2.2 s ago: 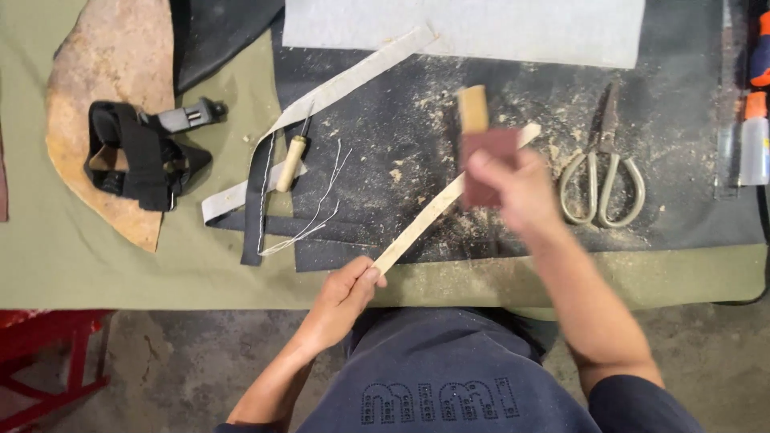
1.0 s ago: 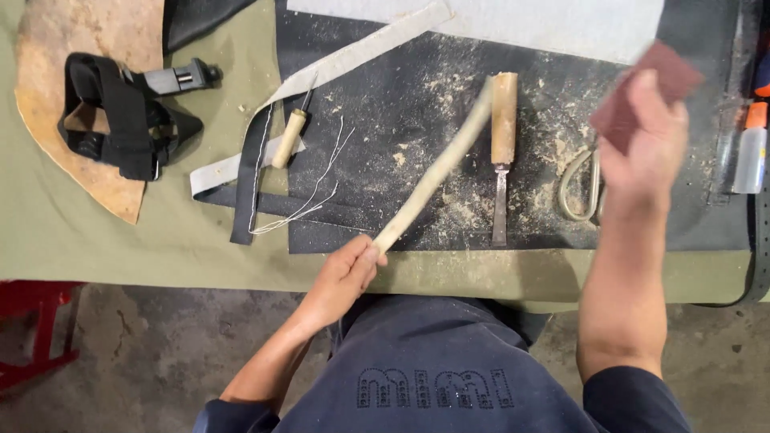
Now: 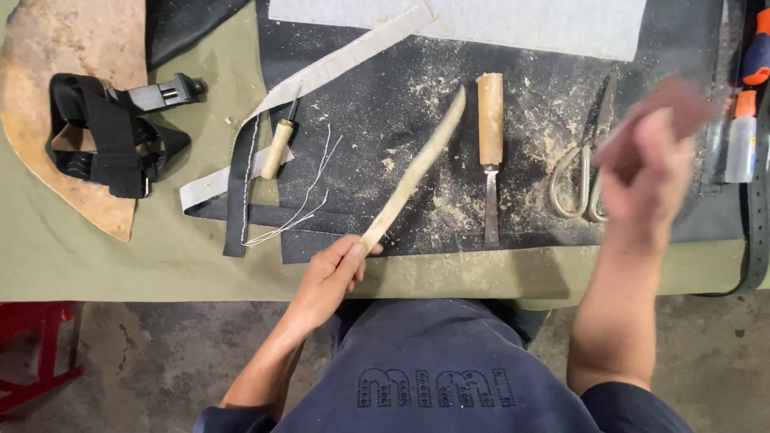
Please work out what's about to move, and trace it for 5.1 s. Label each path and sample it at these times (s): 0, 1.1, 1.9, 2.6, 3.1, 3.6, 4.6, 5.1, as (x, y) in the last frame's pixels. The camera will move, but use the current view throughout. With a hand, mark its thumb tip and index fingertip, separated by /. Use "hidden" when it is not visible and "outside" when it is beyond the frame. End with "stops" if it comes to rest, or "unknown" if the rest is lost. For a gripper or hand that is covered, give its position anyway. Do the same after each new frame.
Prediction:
reddish-brown folded sandpaper: (652, 126) (473, 186) (462, 199) (483, 187) (433, 236) (492, 168) (468, 183) (433, 238)
long cream leather strip: (387, 216) (384, 179) (417, 224) (426, 221) (452, 187) (412, 199) (421, 221) (391, 237)
left hand: (360, 247)/(381, 253) (369, 227)/(381, 234) (392, 245)/(400, 259) (400, 248)/(410, 261) (406, 239)/(416, 251) (388, 232)/(399, 246) (393, 250)/(402, 264) (374, 242)/(380, 254)
right hand: (637, 112)/(639, 123) (442, 185)/(455, 171) (439, 193)/(441, 175) (458, 180)/(470, 165) (414, 234)/(419, 221) (483, 175)/(478, 144) (449, 178)/(452, 170) (424, 253)/(406, 204)

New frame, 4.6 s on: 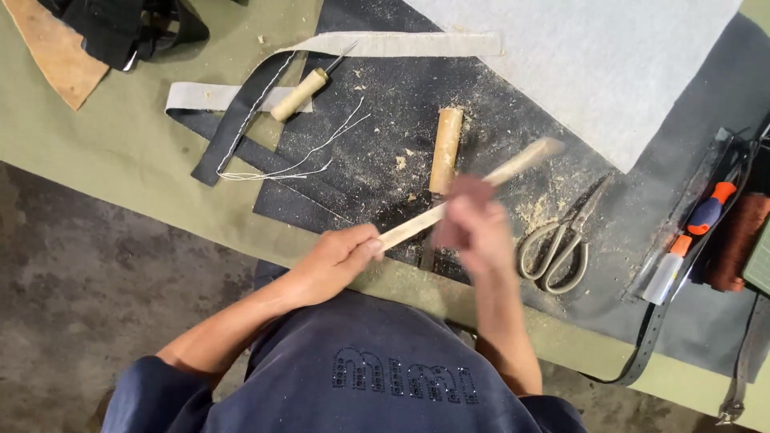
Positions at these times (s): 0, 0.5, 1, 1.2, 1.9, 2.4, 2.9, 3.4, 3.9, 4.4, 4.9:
reddish-brown folded sandpaper: (462, 212) (421, 250) (506, 212) (507, 199) (476, 213) (595, 184) (648, 198) (472, 207) (501, 244) (456, 234) (441, 246)
long cream leather strip: (409, 229) (384, 233) (493, 59) (572, 123) (520, 180) (415, 230) (399, 214) (408, 229) (402, 218) (412, 242) (410, 232)
left hand: (376, 245)/(378, 261) (368, 231)/(366, 245) (414, 200)/(424, 195) (453, 225)/(459, 178) (401, 229)/(404, 246) (343, 250)/(349, 269) (366, 232)/(368, 251) (380, 242)/(384, 258) (372, 222)/(389, 235) (399, 249)/(395, 263) (398, 236)/(400, 246)
right hand: (448, 200)/(452, 194) (406, 260)/(411, 209) (481, 205)/(493, 195) (493, 184)/(506, 174) (457, 206)/(459, 180) (593, 164)/(601, 155) (654, 182)/(652, 174) (451, 205)/(471, 203) (472, 241)/(495, 211) (441, 225)/(450, 213) (421, 247)/(422, 220)

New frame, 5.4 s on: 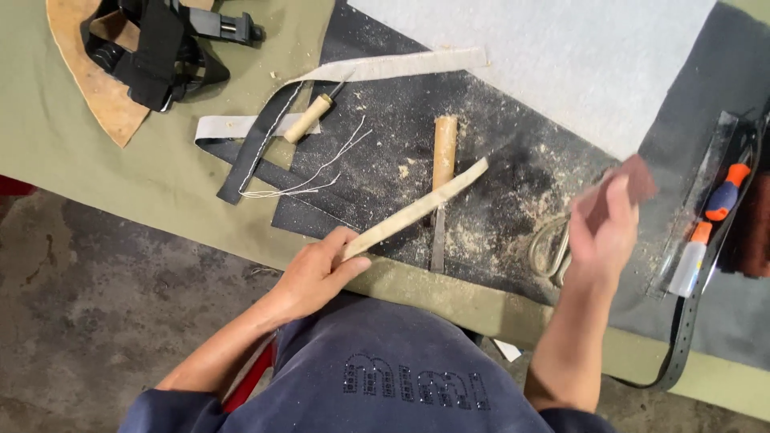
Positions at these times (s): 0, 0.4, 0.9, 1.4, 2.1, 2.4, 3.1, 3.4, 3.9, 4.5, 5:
reddish-brown folded sandpaper: (614, 192) (434, 247) (576, 137) (411, 214) (405, 243) (617, 186) (626, 164) (429, 243) (544, 177) (606, 172) (469, 215)
long cream leather strip: (379, 233) (427, 196) (392, 211) (381, 224) (378, 251) (367, 235) (379, 240) (399, 238) (373, 221) (383, 227) (392, 226)
left hand: (367, 260)/(359, 257) (381, 220)/(385, 241) (353, 237)/(357, 255) (366, 237)/(372, 254) (367, 258)/(375, 276) (336, 261)/(344, 280) (354, 261)/(359, 284) (391, 243)/(397, 262) (354, 236)/(365, 257) (366, 244)/(369, 264) (364, 248)/(371, 267)
right hand: (613, 177)/(598, 179) (406, 259)/(424, 209) (559, 115)/(566, 117) (397, 207)/(399, 206) (390, 241)/(387, 227) (615, 163)/(619, 156) (619, 151)/(618, 139) (405, 246)/(410, 229) (515, 166)/(527, 159) (603, 150)/(602, 155) (451, 208)/(459, 195)

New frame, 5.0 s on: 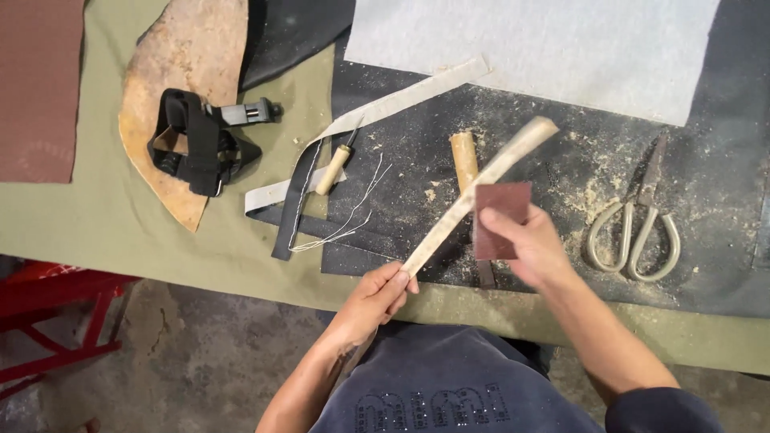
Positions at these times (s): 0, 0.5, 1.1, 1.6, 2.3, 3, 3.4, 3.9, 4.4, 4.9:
reddish-brown folded sandpaper: (502, 220) (451, 249) (540, 207) (505, 202) (468, 248) (564, 217) (507, 199) (497, 202) (624, 112) (565, 219)
long cream leather strip: (427, 247) (424, 254) (414, 243) (431, 255) (439, 246) (391, 269) (416, 86) (500, 147) (485, 227) (452, 219)
left hand: (405, 274)/(415, 291) (415, 265)/(428, 279) (399, 262)/(415, 278) (408, 277)/(416, 298) (437, 257)/(443, 273) (376, 275)/(357, 285) (390, 226)/(371, 208) (462, 240)/(472, 246) (415, 291)/(424, 303) (412, 278)/(419, 297)
right hand: (480, 217)/(488, 202) (431, 249)/(437, 226) (532, 216)/(528, 211) (489, 198)/(493, 186) (453, 249)/(438, 234) (538, 223)/(551, 196) (474, 199)/(474, 179) (484, 187)/(482, 175) (613, 93)/(626, 81) (536, 220)/(519, 214)

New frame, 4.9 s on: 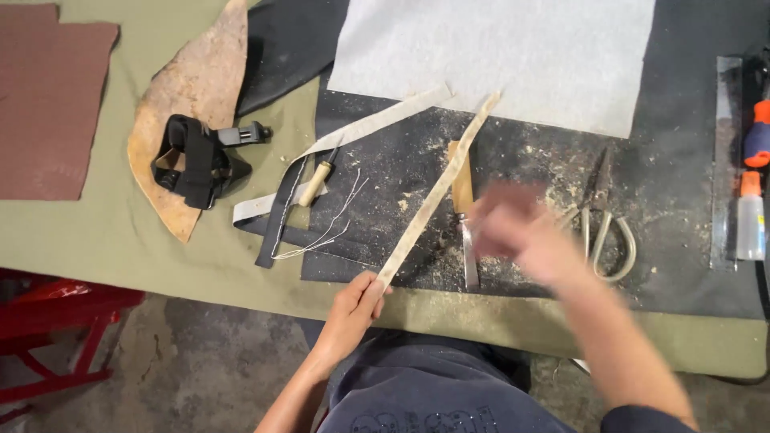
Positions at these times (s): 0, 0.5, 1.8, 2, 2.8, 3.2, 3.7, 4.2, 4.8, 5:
reddish-brown folded sandpaper: (508, 216) (592, 111) (615, 135) (568, 156) (468, 195) (488, 197) (533, 142) (453, 223) (472, 193) (594, 132)
long cream leather strip: (416, 226) (405, 235) (428, 246) (421, 235) (446, 174) (448, 173) (455, 183) (438, 179) (434, 216) (419, 211)
left hand: (380, 282)/(387, 301) (352, 307)/(361, 316) (366, 308)/(371, 324) (377, 293)/(387, 305) (435, 224)/(435, 237) (419, 226)/(436, 237) (393, 260)/(401, 280) (404, 252)/(417, 265) (397, 267)/(403, 286) (376, 277)/(382, 298)
right hand: (481, 217)/(470, 215) (587, 95)/(610, 98) (615, 110)/(620, 100) (628, 123)/(575, 107) (493, 191)/(494, 168) (475, 189)/(467, 175) (523, 129)/(522, 122) (432, 225)/(437, 205) (444, 193)/(463, 182) (561, 130)/(569, 120)

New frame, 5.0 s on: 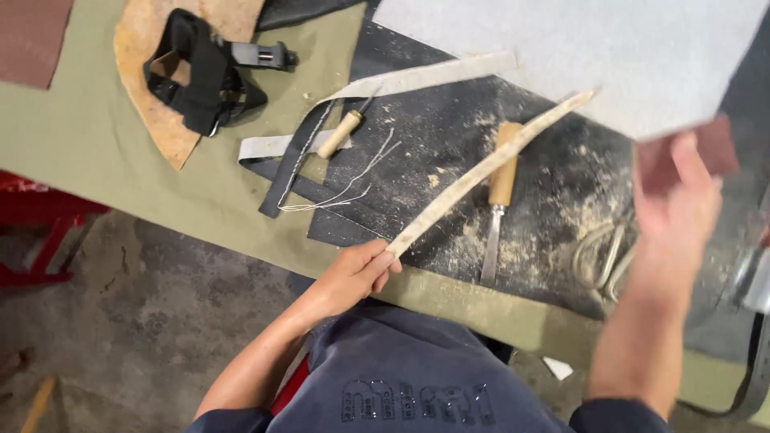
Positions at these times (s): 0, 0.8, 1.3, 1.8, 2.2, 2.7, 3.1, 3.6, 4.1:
reddish-brown folded sandpaper: (686, 154) (642, 121) (525, 238) (473, 223) (654, 152) (469, 257) (608, 151) (528, 230) (666, 142)
long cream leather strip: (457, 191) (492, 199) (460, 162) (496, 179) (491, 222) (484, 198) (485, 214) (483, 179) (497, 207)
left hand: (396, 252)/(398, 275) (394, 263)/(400, 283) (418, 219)/(435, 214) (428, 246)/(437, 253) (391, 280)/(403, 289) (421, 253)/(426, 268) (396, 272)/(397, 291) (415, 241)/(421, 258) (391, 260)/(397, 279)
right hand: (651, 142)/(660, 132) (631, 103)/(650, 92) (504, 245)/(506, 201) (456, 231)/(462, 204) (640, 136)/(652, 128) (457, 265)/(445, 226) (596, 145)/(600, 126) (514, 254)/(523, 222) (657, 127)/(670, 124)

